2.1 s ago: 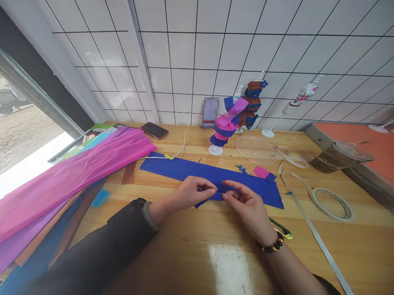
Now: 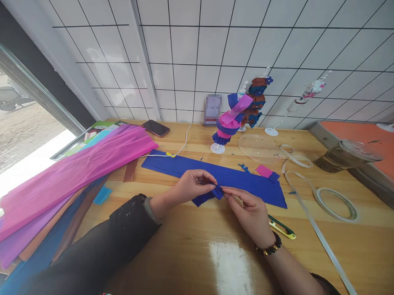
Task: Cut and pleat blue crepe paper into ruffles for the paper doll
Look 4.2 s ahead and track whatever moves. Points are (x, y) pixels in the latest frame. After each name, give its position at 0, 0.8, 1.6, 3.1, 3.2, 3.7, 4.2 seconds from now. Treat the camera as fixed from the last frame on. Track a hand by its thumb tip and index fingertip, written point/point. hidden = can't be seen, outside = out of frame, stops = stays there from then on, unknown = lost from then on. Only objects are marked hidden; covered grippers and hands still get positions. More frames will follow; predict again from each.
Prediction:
pleated blue crepe paper strip: (211, 194) (211, 193) (214, 190) (214, 200) (215, 201) (216, 202) (221, 196)
left hand: (216, 187)/(216, 184) (218, 191)/(222, 187) (204, 192)/(204, 185) (202, 215)/(214, 212) (203, 218)/(217, 213) (203, 219)/(211, 211) (215, 241)/(223, 206)
right hand: (228, 196)/(222, 191) (224, 198)/(219, 186) (236, 188)/(234, 181) (231, 194)/(224, 187) stops

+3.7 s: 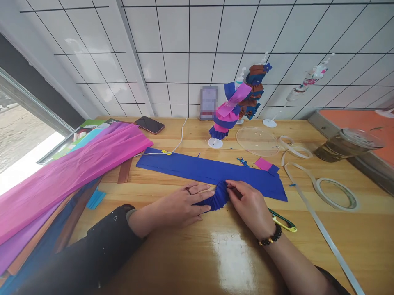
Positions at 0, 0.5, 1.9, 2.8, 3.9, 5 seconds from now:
pleated blue crepe paper strip: (215, 199) (221, 193) (208, 201) (209, 205) (199, 199) (205, 187)
left hand: (202, 218)/(211, 210) (216, 240)/(223, 203) (201, 189)/(202, 196) (210, 214)/(208, 192) (196, 188)/(199, 181) (185, 173)/(189, 169)
right hand: (232, 190)/(224, 183) (230, 191)/(224, 185) (230, 193)/(227, 184) (228, 201)/(216, 180) (220, 221)/(213, 187) (230, 199)/(226, 175)

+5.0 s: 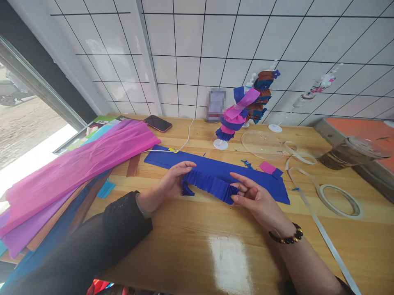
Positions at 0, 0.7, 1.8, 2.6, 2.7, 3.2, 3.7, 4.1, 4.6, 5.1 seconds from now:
pleated blue crepe paper strip: (210, 184) (210, 181) (231, 191) (237, 195) (237, 195) (237, 199) (237, 204) (237, 206) (236, 208) (234, 203)
left hand: (192, 169)/(195, 166) (190, 168)/(194, 166) (221, 196)/(220, 160) (233, 187)/(232, 158) (232, 183)/(229, 162) (234, 183)/(232, 177) (238, 187)/(237, 185) (239, 189)/(239, 189) (241, 195)/(242, 190) (234, 189)/(238, 186)
right hand: (235, 196)/(231, 174) (237, 189)/(234, 175) (244, 190)/(242, 171) (239, 192)/(238, 174) (240, 191)/(239, 174) (238, 189)/(238, 173) (239, 188)/(237, 174) (239, 188)/(236, 176) (240, 188)/(239, 174) (241, 188)/(239, 179)

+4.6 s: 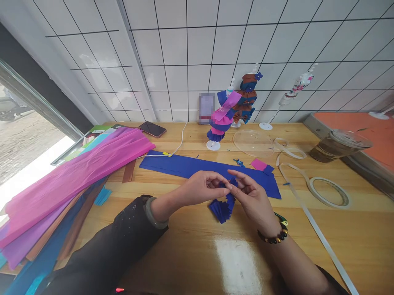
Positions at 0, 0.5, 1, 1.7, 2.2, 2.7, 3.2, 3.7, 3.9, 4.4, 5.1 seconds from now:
pleated blue crepe paper strip: (225, 206) (223, 201) (219, 198) (219, 198) (216, 197) (215, 197) (216, 196) (214, 195) (214, 191) stops
left hand: (228, 192)/(231, 188) (223, 187)/(226, 184) (221, 180)/(223, 178) (223, 183)/(225, 180) (221, 181)/(223, 179) (222, 181)/(224, 180) (222, 183)/(224, 180) (220, 181)/(223, 178) (219, 178)/(222, 176) (219, 177)/(221, 174) (221, 178)/(223, 178)
right hand: (229, 185)/(228, 173) (229, 186)/(228, 178) (227, 189)/(224, 180) (229, 187)/(226, 178) (225, 192)/(223, 179) (226, 188)/(224, 180) (228, 185)/(225, 180) (225, 191)/(224, 175) (224, 192)/(225, 172) (224, 192)/(221, 180) (230, 188)/(227, 185)

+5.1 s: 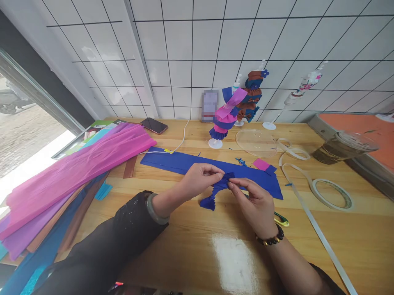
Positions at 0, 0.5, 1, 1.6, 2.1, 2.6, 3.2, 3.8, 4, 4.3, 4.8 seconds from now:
pleated blue crepe paper strip: (217, 188) (216, 185) (215, 191) (218, 188) (220, 188) (223, 193) (230, 193) (225, 182) (225, 185) (226, 187) (229, 189)
left hand: (224, 176)/(225, 176) (230, 186)/(229, 176) (225, 179)/(226, 178) (226, 179)/(226, 180) (223, 175)/(224, 174) (226, 179)/(227, 178) (228, 183)/(230, 180) (222, 172)/(223, 170) (224, 175)/(225, 173) (225, 179)/(226, 175) (228, 182)/(230, 178)
right hand: (232, 186)/(229, 184) (234, 185)/(231, 182) (232, 186)/(230, 180) (231, 185)/(234, 174) (226, 190)/(230, 167) (228, 186)/(232, 168) (232, 183)/(234, 168) (227, 186)/(230, 168) (228, 185)/(230, 167) (229, 184)/(231, 167) (232, 182)/(231, 171)

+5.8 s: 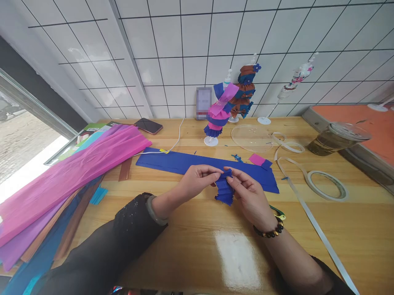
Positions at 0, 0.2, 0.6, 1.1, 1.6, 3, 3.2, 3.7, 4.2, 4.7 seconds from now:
pleated blue crepe paper strip: (224, 187) (224, 187) (224, 188) (221, 182) (223, 182) (222, 183) (223, 184) (221, 184) (220, 175) (221, 175)
left hand: (221, 176)/(225, 175) (220, 177)/(224, 176) (224, 182)/(225, 178) (219, 175)/(220, 172) (221, 179)/(222, 175) (220, 177)/(221, 173) (223, 179)/(223, 174) (220, 179)/(221, 174) (216, 173)/(217, 168) (218, 175)/(218, 170)
right hand: (228, 178)/(225, 169) (228, 178)/(225, 169) (228, 179)/(224, 170) (225, 182)/(225, 168) (225, 181)/(227, 165) (227, 182)/(225, 177) (227, 181)/(225, 177) (227, 180)/(226, 175) (220, 187)/(225, 163) (222, 185)/(226, 165)

